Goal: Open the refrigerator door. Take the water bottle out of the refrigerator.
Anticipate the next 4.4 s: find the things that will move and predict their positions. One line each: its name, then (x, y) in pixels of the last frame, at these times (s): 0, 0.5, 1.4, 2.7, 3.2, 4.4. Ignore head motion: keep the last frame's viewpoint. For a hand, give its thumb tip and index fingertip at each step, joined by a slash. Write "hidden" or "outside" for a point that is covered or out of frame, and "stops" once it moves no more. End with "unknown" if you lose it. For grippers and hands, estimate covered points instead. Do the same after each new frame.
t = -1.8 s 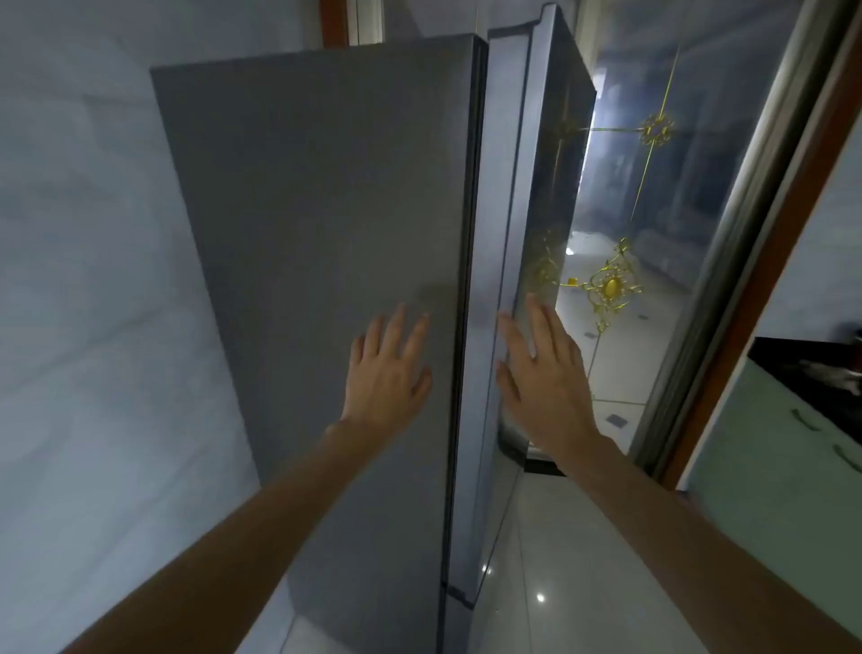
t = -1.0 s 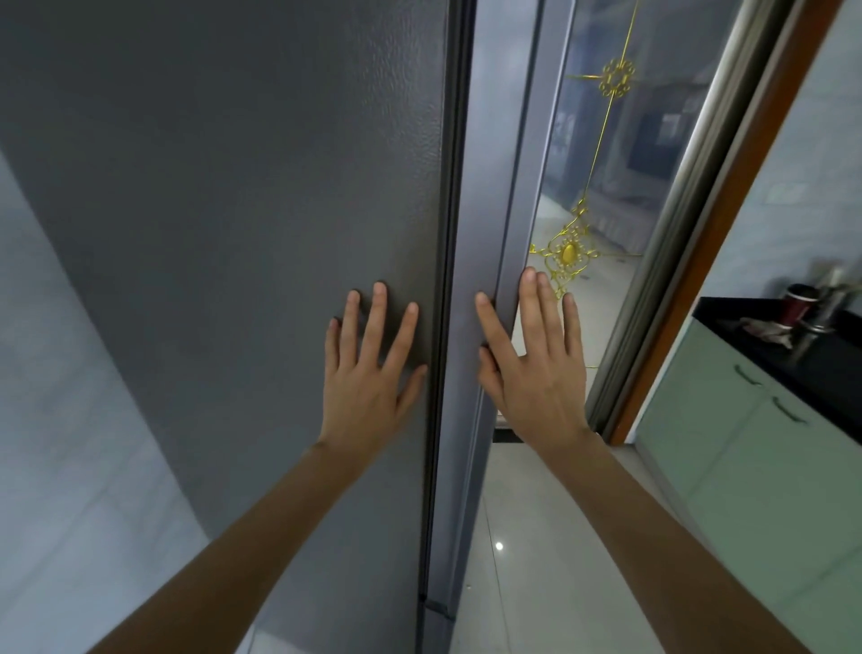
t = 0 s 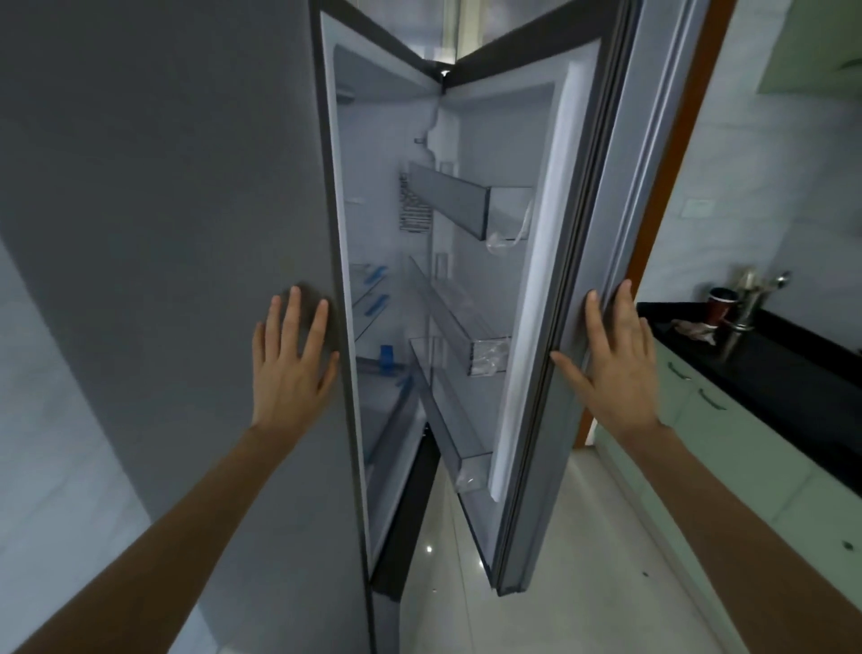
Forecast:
grey refrigerator door: (509, 297) (514, 297) (542, 258) (466, 240) stops
left hand: (333, 351)/(318, 305) (523, 438)/(524, 400) (639, 420)/(648, 378) (647, 358)/(629, 348) (510, 412)/(497, 390) (315, 265)/(289, 247)
right hand: (558, 349)/(596, 291) (601, 346)/(637, 291) (681, 313)/(709, 271) (686, 318)/(679, 307) (576, 369)/(564, 367) (342, 245)/(330, 231)

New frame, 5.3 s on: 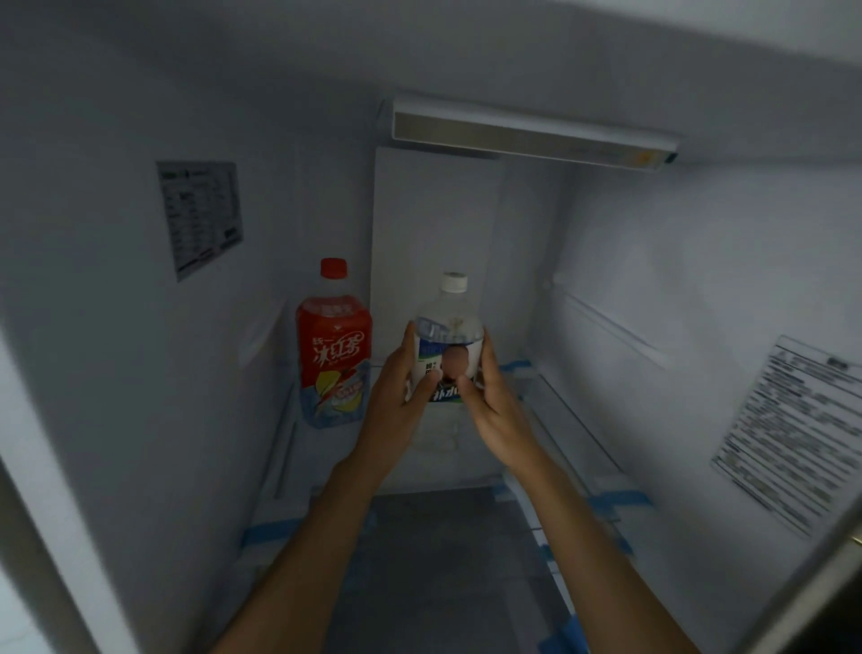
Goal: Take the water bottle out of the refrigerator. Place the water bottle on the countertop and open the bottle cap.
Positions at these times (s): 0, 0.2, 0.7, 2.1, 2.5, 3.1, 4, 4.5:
clear water bottle with blue and white label: (447, 357) (450, 370) (416, 495) hidden hidden hidden hidden hidden
white bottle cap: (455, 282) (453, 291) (399, 405) hidden hidden hidden hidden hidden
left hand: (439, 368)/(413, 325) (439, 388)/(411, 336) (393, 555)/(336, 447) unknown
right hand: (453, 372)/(479, 329) (459, 386)/(484, 335) (438, 530)/(474, 432) unknown

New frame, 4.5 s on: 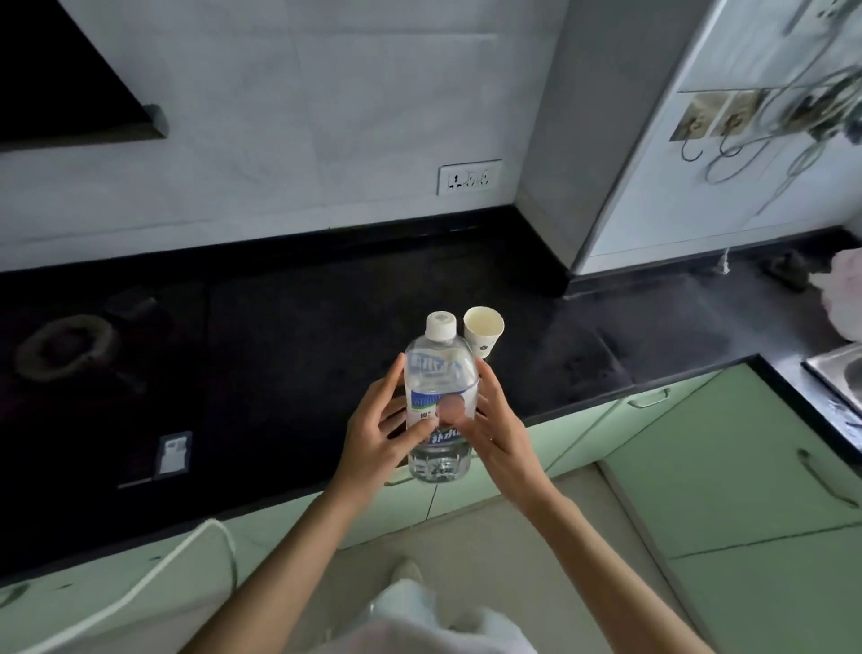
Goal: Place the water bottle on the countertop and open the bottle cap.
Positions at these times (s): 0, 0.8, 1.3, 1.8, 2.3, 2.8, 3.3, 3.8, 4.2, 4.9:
clear water bottle with blue and white label: (440, 402) (440, 362) stops
white bottle cap: (440, 325) (441, 326) (443, 318) (446, 305) stops
left hand: (435, 422)/(404, 357) (444, 391)/(415, 340) (458, 366)/(420, 322) (456, 367)/(427, 320) (457, 368)/(430, 315) (453, 372)/(432, 317) (450, 374)/(430, 318) (456, 370)/(432, 316) (459, 368)/(433, 316) (452, 373)/(431, 317)
right hand: (457, 412)/(473, 357) (453, 381)/(453, 323) (452, 332)/(451, 295) (433, 325)/(440, 312) (447, 331)/(429, 310) (434, 337)/(432, 308) (432, 336)/(439, 314) (435, 330)/(433, 311) (429, 331)/(439, 306) (427, 337)/(433, 297)

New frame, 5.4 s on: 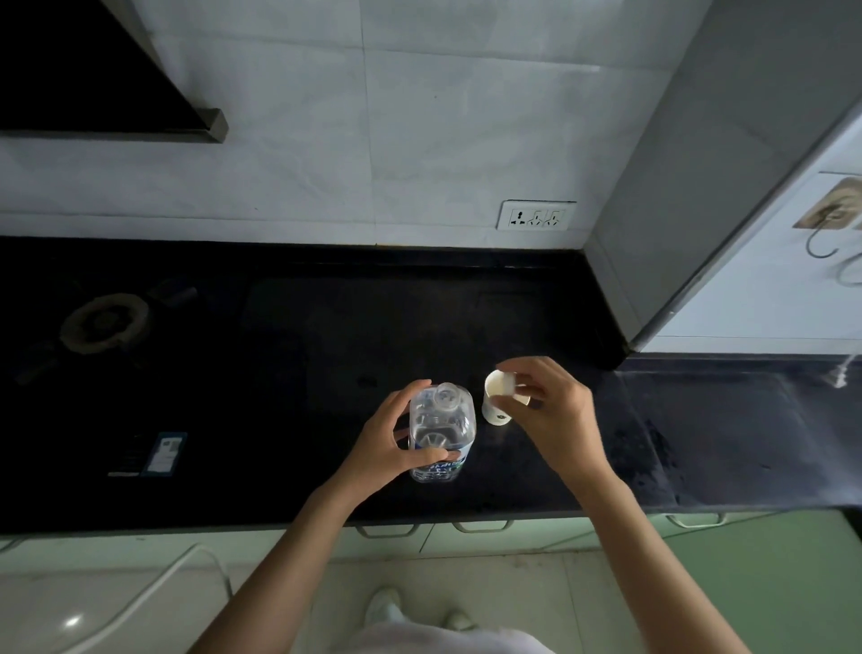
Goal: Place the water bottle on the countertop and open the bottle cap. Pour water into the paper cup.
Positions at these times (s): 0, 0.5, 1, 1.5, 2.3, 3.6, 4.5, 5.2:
clear water bottle with blue and white label: (440, 434) (445, 433) (444, 433) (443, 430) (489, 438) (561, 478) (544, 476) (541, 478)
white bottle cap: (504, 384) (568, 454) (567, 471) (567, 466) (567, 466) hidden hidden hidden
left hand: (452, 456)/(437, 385) (452, 456)/(436, 386) (448, 457)/(432, 387) (456, 452)/(419, 380) (491, 456)/(474, 380) (552, 457)/(528, 414) (532, 440)/(520, 404) (527, 442)/(512, 407)
right hand: (492, 404)/(500, 373) (554, 459)/(566, 446) (555, 481)/(573, 466) (460, 466)/(483, 399) (494, 460)/(538, 404) (562, 485)/(593, 431) (548, 468)/(573, 421) (547, 468)/(568, 424)

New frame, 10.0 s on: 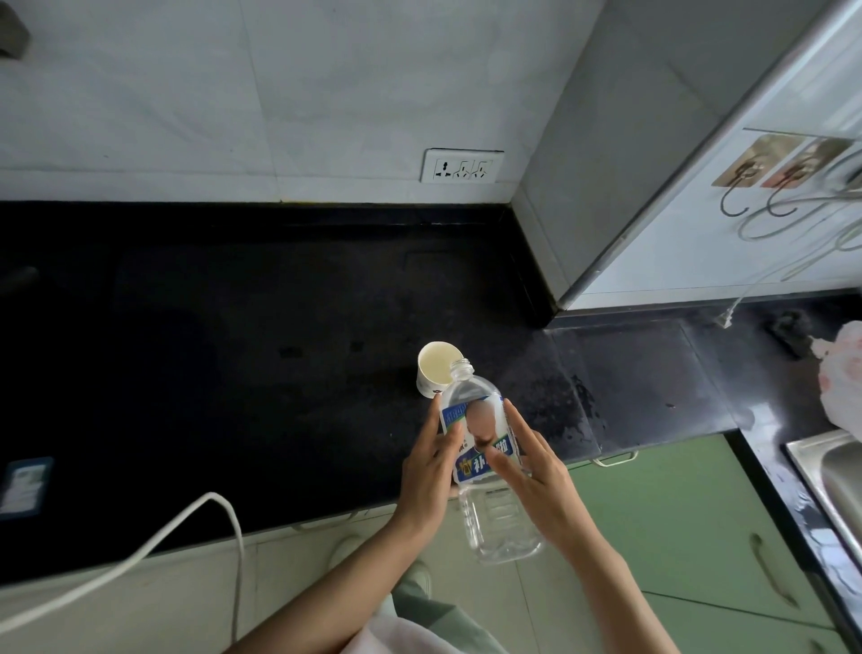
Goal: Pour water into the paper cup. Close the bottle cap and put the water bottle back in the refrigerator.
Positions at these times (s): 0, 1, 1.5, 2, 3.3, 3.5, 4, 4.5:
clear water bottle with blue and white label: (482, 458) (461, 425) (378, 408) (371, 406) (372, 416) stops
white bottle cap: hidden hidden (504, 441) (504, 441) (489, 399) (457, 369) (369, 371) (374, 377)
left hand: (464, 421)/(449, 386) (459, 422)/(436, 363) (381, 441)/(351, 367) (373, 435)/(337, 370) (383, 430)/(342, 372) stops
right hand: (487, 447)/(506, 396) (453, 463)/(486, 381) (376, 441)/(402, 365) (380, 447)/(409, 371) (480, 407)/(484, 386) (447, 377)/(447, 344) (362, 375)/(365, 351) (374, 374)/(366, 364)

